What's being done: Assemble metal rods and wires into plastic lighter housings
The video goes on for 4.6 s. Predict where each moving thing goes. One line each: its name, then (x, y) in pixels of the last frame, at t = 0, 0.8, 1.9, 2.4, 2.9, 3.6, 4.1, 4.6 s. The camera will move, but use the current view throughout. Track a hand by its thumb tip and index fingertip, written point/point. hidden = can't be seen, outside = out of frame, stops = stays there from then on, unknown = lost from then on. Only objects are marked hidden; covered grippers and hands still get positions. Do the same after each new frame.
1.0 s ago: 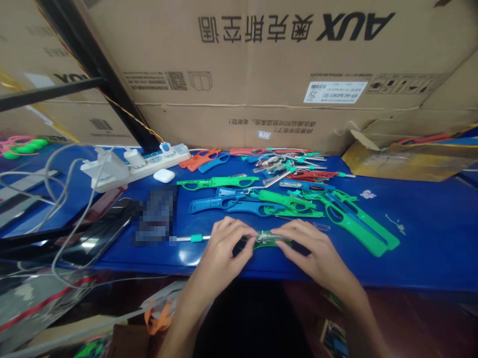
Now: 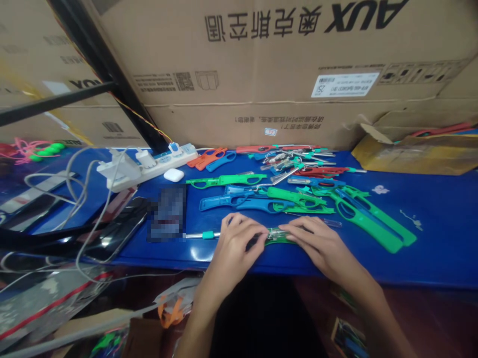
metal rod with teal collar and wires: (205, 236) (204, 235) (197, 237) (196, 240) stops
left hand: (265, 235)/(270, 238) (267, 234)/(270, 238) (247, 243)/(249, 224) (250, 245)/(250, 234) stops
right hand: (291, 236)/(278, 230) (292, 236)/(277, 230) (286, 238)/(278, 229) (287, 235)/(278, 229) (283, 242)/(267, 231) (289, 233)/(268, 232) (283, 242)/(268, 235) (280, 242)/(266, 232)

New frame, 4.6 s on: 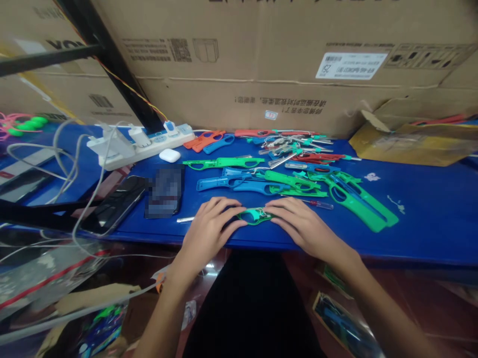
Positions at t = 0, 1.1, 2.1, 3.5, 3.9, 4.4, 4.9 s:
left hand: (245, 223)/(248, 212) (256, 221)/(261, 214) (264, 224)/(272, 215) (253, 215)/(257, 209) (254, 221)/(256, 213) stops
right hand: (274, 221)/(262, 212) (277, 208)/(267, 201) (276, 208)/(268, 205) (276, 209)/(267, 203) (269, 221)/(263, 209) (270, 221)/(259, 215) (272, 219)/(261, 213)

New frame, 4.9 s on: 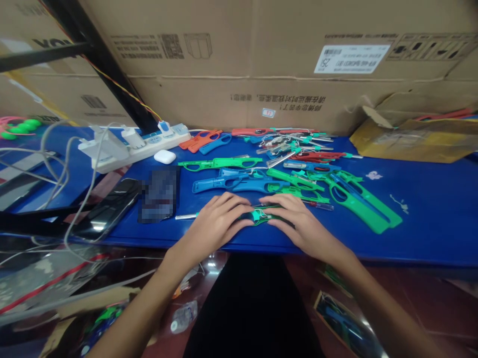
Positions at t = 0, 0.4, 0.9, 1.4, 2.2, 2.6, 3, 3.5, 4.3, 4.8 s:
green lighter housing half with mechanism: (263, 216) (263, 215) (261, 218) (264, 216) (266, 216) (269, 218) (274, 219) (267, 218) stops
left hand: (253, 225)/(255, 214) (253, 225)/(255, 215) (254, 225)/(253, 215) (253, 226)/(256, 215) (250, 221)/(257, 204) (255, 218)/(260, 203) (266, 213)/(262, 213) (260, 209)/(259, 211) (249, 225)/(245, 209) (251, 227)/(244, 214)
right hand: (270, 221)/(259, 215) (269, 223)/(255, 215) (268, 223)/(258, 218) (276, 211)/(265, 207) (278, 207)/(269, 200) (282, 205)/(274, 201) (286, 204)/(279, 207) (276, 215)/(266, 211) (279, 214)/(267, 210) (280, 214)/(269, 211)

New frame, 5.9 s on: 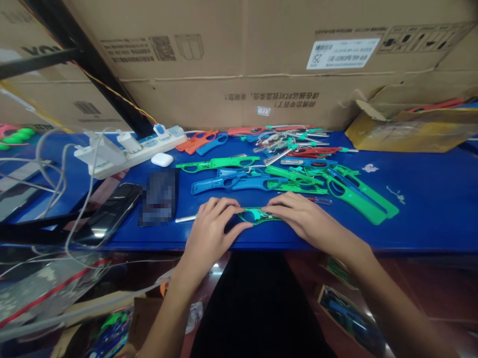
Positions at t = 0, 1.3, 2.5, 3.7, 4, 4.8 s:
left hand: (250, 225)/(245, 213) (229, 216)/(233, 212) (232, 222)/(236, 217) (231, 221)/(241, 217) (234, 218)/(240, 217) (237, 216)/(238, 219)
right hand: (279, 214)/(261, 213) (272, 223)/(263, 221) (241, 218)/(234, 218) (254, 224)/(252, 214) (255, 223)/(253, 216) (254, 223)/(260, 216)

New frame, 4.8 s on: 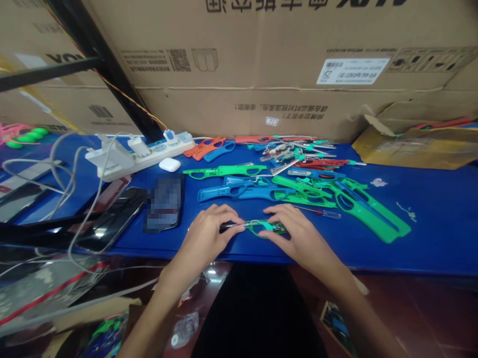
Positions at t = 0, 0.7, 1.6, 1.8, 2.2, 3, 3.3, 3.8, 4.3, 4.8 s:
green lighter cover half: (296, 185) (296, 185) (296, 185) (296, 185) (296, 185) (302, 174) (319, 192) (282, 222) stops
left hand: (244, 227)/(245, 229) (238, 226)/(258, 222) (242, 224)/(257, 224) (245, 225)/(250, 220) (244, 226)/(251, 219) (244, 225)/(245, 212) (245, 226)/(245, 208) (243, 224)/(249, 219) stops
right hand: (262, 235)/(268, 227) (262, 234)/(269, 229) (273, 228)/(270, 224) (270, 228)/(268, 224) (276, 227)/(269, 218) (288, 176)/(289, 165) (324, 198)/(343, 170) (299, 231)/(302, 216) (297, 231)/(292, 216) (301, 227)/(290, 215)

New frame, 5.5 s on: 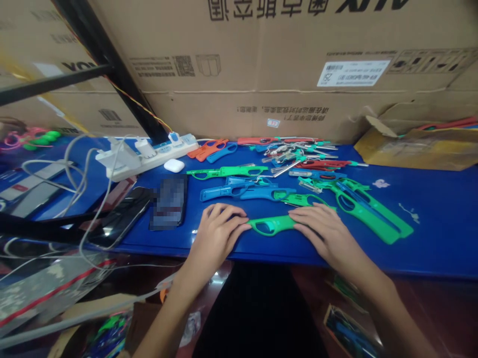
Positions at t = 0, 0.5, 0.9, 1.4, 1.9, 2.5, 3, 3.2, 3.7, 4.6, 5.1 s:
green lighter housing half with mechanism: (278, 227) (274, 226) (283, 248) (281, 279) (286, 297) (282, 272) (264, 270) (261, 262) (252, 247) (248, 208) (245, 212)
metal rod with teal collar and wires: (210, 231) (209, 231) (207, 210) (251, 210) (247, 217) (247, 196) (231, 200) (223, 202) (207, 165) (256, 146) (254, 145)
green lighter cover half: (278, 223) (274, 223) (284, 245) (284, 279) (290, 295) (286, 270) (267, 269) (264, 261) (256, 245) (252, 208) (248, 212)
left hand: (249, 225)/(250, 224) (256, 230)/(257, 226) (253, 239)/(258, 233) (225, 204)/(265, 198) (272, 249)/(292, 274) (265, 231)/(283, 249) (257, 240)/(274, 262) (246, 228)/(263, 246) (244, 218)/(264, 207) (253, 193)/(264, 202) (242, 190)/(262, 200)
right hand: (297, 227)/(288, 222) (290, 224)/(282, 217) (284, 257)/(281, 246) (265, 289)/(274, 309) (267, 298)/(274, 313) (261, 258)/(270, 294) (241, 261)/(245, 270) (245, 266)/(243, 262) (256, 264)/(248, 285) (415, 206)/(416, 205) (419, 202)/(437, 199)

